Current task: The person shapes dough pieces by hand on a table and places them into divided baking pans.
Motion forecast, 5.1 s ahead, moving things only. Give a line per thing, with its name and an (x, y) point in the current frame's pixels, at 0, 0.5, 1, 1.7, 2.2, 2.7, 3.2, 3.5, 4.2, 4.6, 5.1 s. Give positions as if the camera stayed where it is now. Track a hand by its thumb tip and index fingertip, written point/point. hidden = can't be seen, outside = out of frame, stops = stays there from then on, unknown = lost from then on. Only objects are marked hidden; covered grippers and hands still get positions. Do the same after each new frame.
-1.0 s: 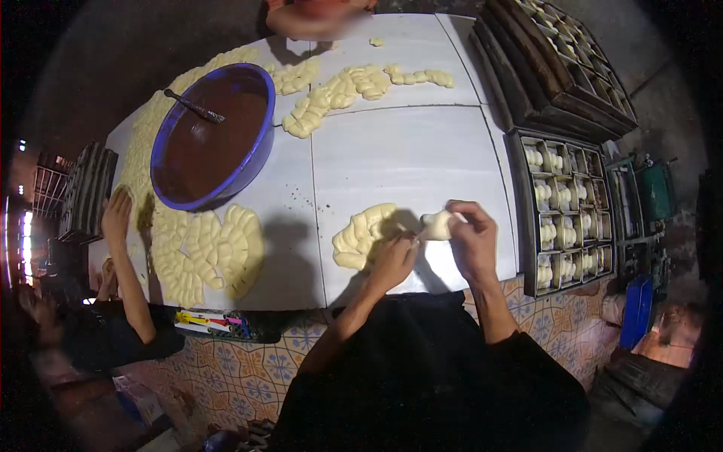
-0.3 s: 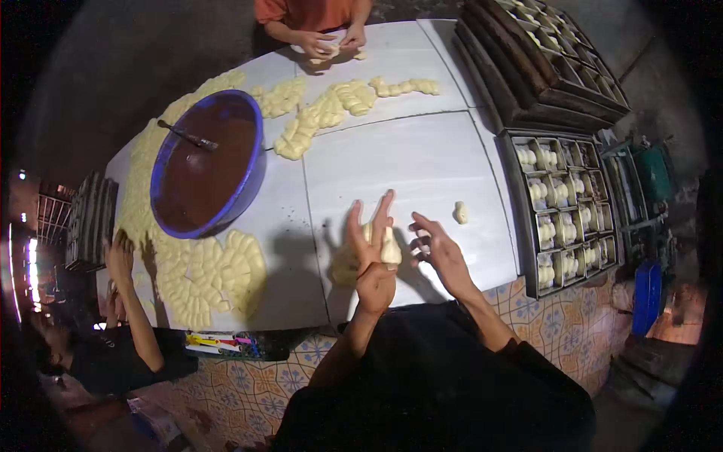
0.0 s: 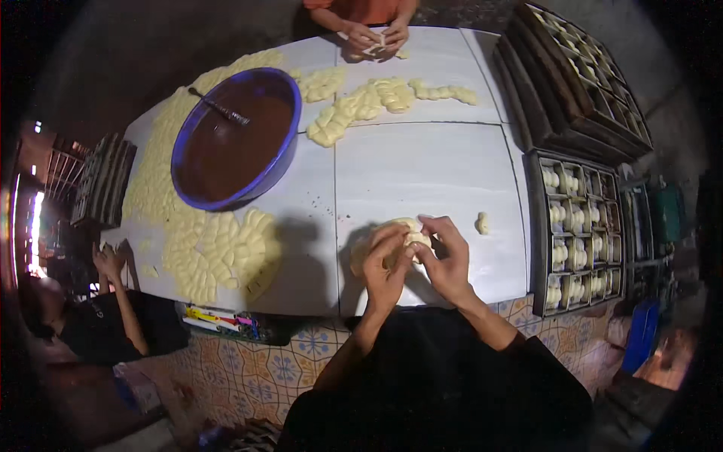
small pale dough piece: (482, 223) (482, 223) (482, 223) (482, 223) (482, 223) (482, 223) (482, 223) (482, 223) (482, 223) (484, 215) (416, 246)
pale shaped dough roll: (416, 241) (394, 205) (273, 138) (410, 241) (428, 248) (449, 235) (454, 246) (566, 261) (621, 248) (625, 248) hidden
left hand: (409, 248)/(389, 223) (296, 211)/(371, 191) (248, 115)/(278, 144) (406, 247)/(405, 233) (432, 260)/(424, 248) (410, 252)/(395, 224) (397, 248)/(397, 244) (443, 251)/(443, 244) (447, 234)/(450, 236) (431, 237)/(432, 232) (411, 247)/(410, 238)
right hand: (417, 239)/(416, 225) (406, 252)/(403, 178) (396, 230)/(408, 182) (421, 239)/(416, 227) (432, 252)/(428, 239) (456, 232)/(446, 216) (434, 257)/(432, 240) (548, 262)/(564, 238) (615, 252)/(625, 250) (476, 233)/(476, 213) (422, 234)/(410, 225)

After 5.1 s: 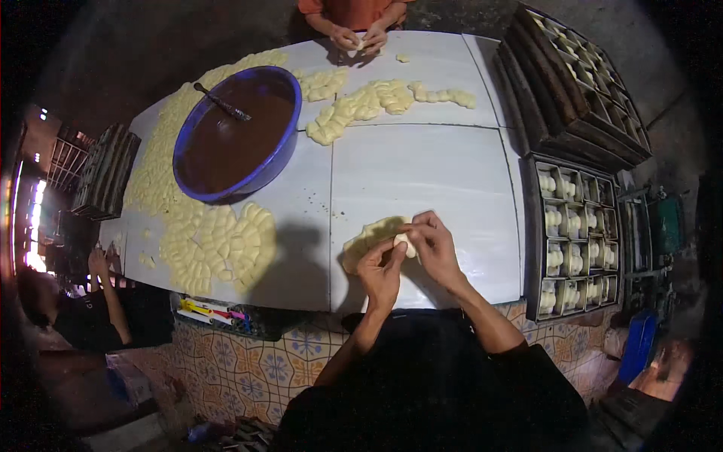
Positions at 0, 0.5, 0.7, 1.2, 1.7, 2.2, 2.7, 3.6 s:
small pale dough piece: (404, 244) (268, 148) (267, 165) (354, 217) (410, 245) (424, 279) hidden hidden
left hand: (400, 245)/(399, 237) (232, 140)/(259, 141) (256, 127)/(270, 156) (332, 207)/(346, 203) (401, 250)/(402, 243) (420, 272)/(412, 245) (374, 255)/(368, 235) (402, 230)/(415, 217)
right hand: (410, 233)/(399, 224) (376, 236)/(361, 203) (374, 226)/(361, 196) (370, 218)/(362, 214) (413, 248)/(410, 233) (424, 275)/(413, 251) (423, 236)/(419, 220) (431, 241)/(432, 212)

